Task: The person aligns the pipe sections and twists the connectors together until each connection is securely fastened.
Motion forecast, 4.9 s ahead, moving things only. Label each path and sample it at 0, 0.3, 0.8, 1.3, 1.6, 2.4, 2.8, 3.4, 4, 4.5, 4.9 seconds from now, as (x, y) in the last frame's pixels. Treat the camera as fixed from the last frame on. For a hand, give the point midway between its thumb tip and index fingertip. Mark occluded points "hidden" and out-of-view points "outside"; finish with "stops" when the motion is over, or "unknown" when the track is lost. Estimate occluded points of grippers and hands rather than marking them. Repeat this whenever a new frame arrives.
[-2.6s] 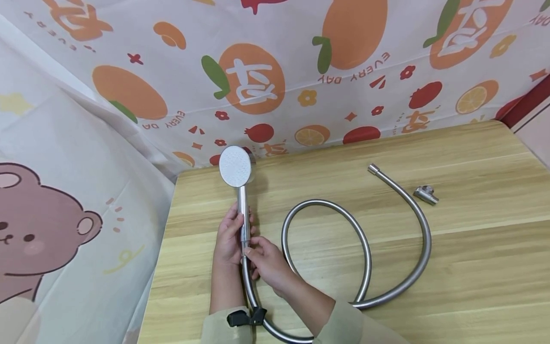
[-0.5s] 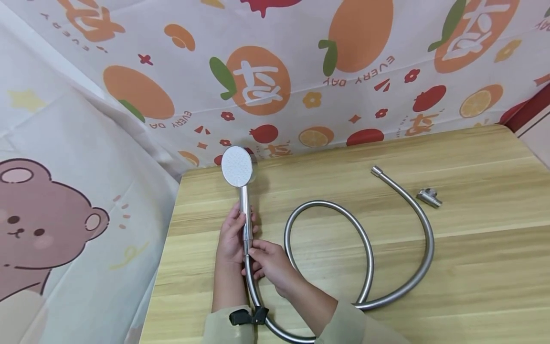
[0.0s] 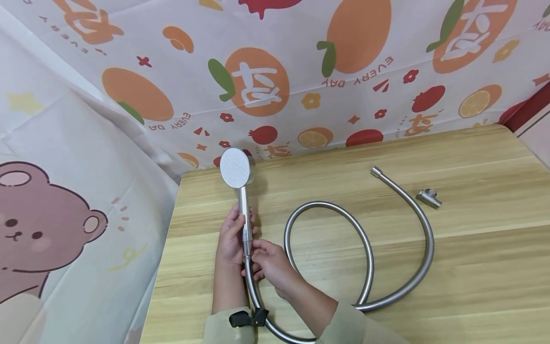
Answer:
flexible metal shower hose: (370, 255) (370, 256) (370, 255) (370, 255) (369, 255) (370, 255) (370, 255) (369, 255) (369, 255) (375, 257) (402, 256)
right hand: (232, 251) (231, 252) (230, 251) (231, 251) (229, 251) (229, 253) (230, 250) (230, 249) (228, 254) (232, 258) (253, 253)

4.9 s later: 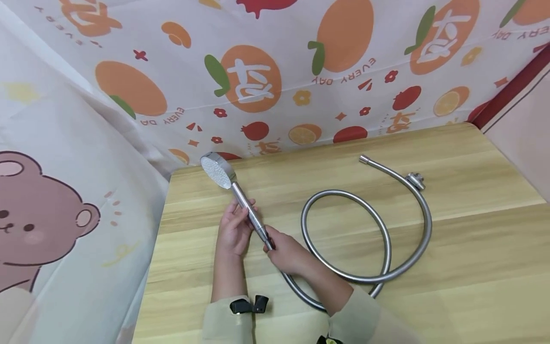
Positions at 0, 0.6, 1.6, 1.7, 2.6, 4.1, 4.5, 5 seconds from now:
flexible metal shower hose: (387, 240) (399, 229) stops
right hand: (248, 244) (254, 235) stops

